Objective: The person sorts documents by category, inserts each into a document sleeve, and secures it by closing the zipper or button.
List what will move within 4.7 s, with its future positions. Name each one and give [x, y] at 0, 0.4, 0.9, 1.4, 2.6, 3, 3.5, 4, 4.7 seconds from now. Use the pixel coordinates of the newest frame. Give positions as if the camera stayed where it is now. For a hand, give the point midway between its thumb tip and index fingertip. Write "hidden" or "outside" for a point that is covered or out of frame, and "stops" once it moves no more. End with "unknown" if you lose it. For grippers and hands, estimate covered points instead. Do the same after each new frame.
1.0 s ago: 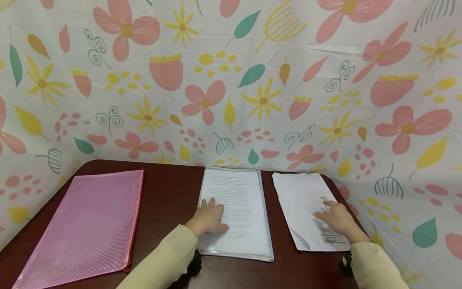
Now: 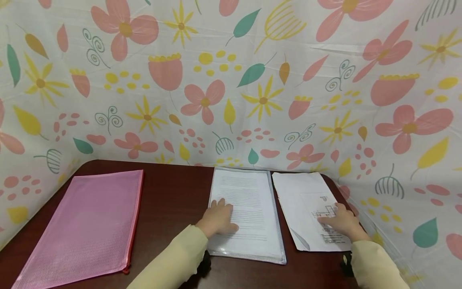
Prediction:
pink mesh zipper sleeve: [90, 223] [90, 223] [90, 223] [91, 222] [140, 212] [164, 211] [181, 209] [193, 209] [207, 209]
white paper with diagram: [313, 210] [313, 210] [314, 211] [316, 211] [323, 199] [317, 201] [312, 202] [304, 204] [290, 206]
left hand: [242, 217] [226, 206] [188, 199] [150, 211] [179, 204] [200, 205] [216, 204] [227, 204] [238, 203]
right hand: [337, 211] [339, 212] [340, 213] [343, 216] [364, 207] [356, 209] [351, 208] [340, 209] [324, 209]

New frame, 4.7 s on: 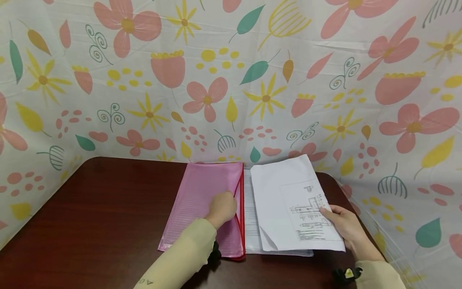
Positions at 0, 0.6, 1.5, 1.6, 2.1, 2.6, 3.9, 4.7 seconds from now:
white paper with diagram: [292, 205] [285, 207] [268, 200] [268, 200] [266, 201] [266, 206] [255, 203] [246, 203]
left hand: [240, 202] [241, 201] [245, 200] [245, 206] [249, 221] [243, 213] [242, 206] [241, 204]
right hand: [327, 208] [319, 207] [297, 200] [297, 201] [297, 199] [301, 208] [289, 209] [277, 209]

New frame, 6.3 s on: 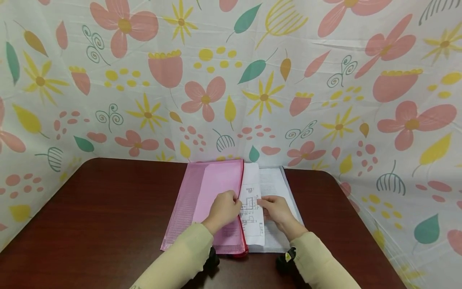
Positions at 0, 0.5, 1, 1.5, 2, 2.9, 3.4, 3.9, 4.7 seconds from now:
white paper with diagram: [244, 198] [244, 197] [231, 188] [222, 193] [217, 199] [211, 202] stops
left hand: [245, 203] [245, 201] [247, 201] [249, 200] [251, 199] [250, 213] [248, 227] stops
right hand: [265, 200] [267, 197] [262, 198] [258, 199] [252, 199] [256, 246] [263, 253] [261, 246] [260, 240]

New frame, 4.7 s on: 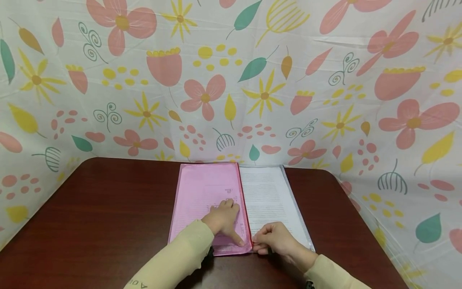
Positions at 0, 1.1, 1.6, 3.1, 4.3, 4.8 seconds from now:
pink mesh zipper sleeve: [209, 207] [210, 208] [210, 208] [210, 208] [214, 209] [218, 212]
white paper with diagram: [211, 205] [211, 205] [211, 205] [212, 205] [215, 207] [219, 210]
left hand: [248, 227] [247, 226] [247, 226] [240, 220] [244, 223] [248, 226]
right hand: [260, 240] [260, 239] [259, 238] [257, 218] [259, 208] [262, 203]

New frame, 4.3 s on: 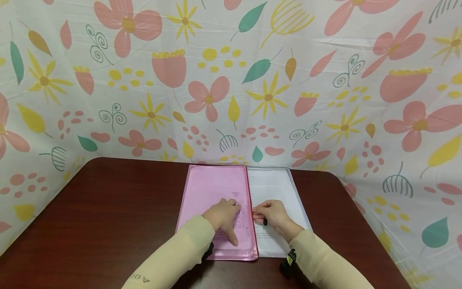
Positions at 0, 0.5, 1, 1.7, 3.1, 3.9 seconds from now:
right hand: [262, 209] [265, 205] [264, 201] [263, 195] [261, 184] [260, 177]

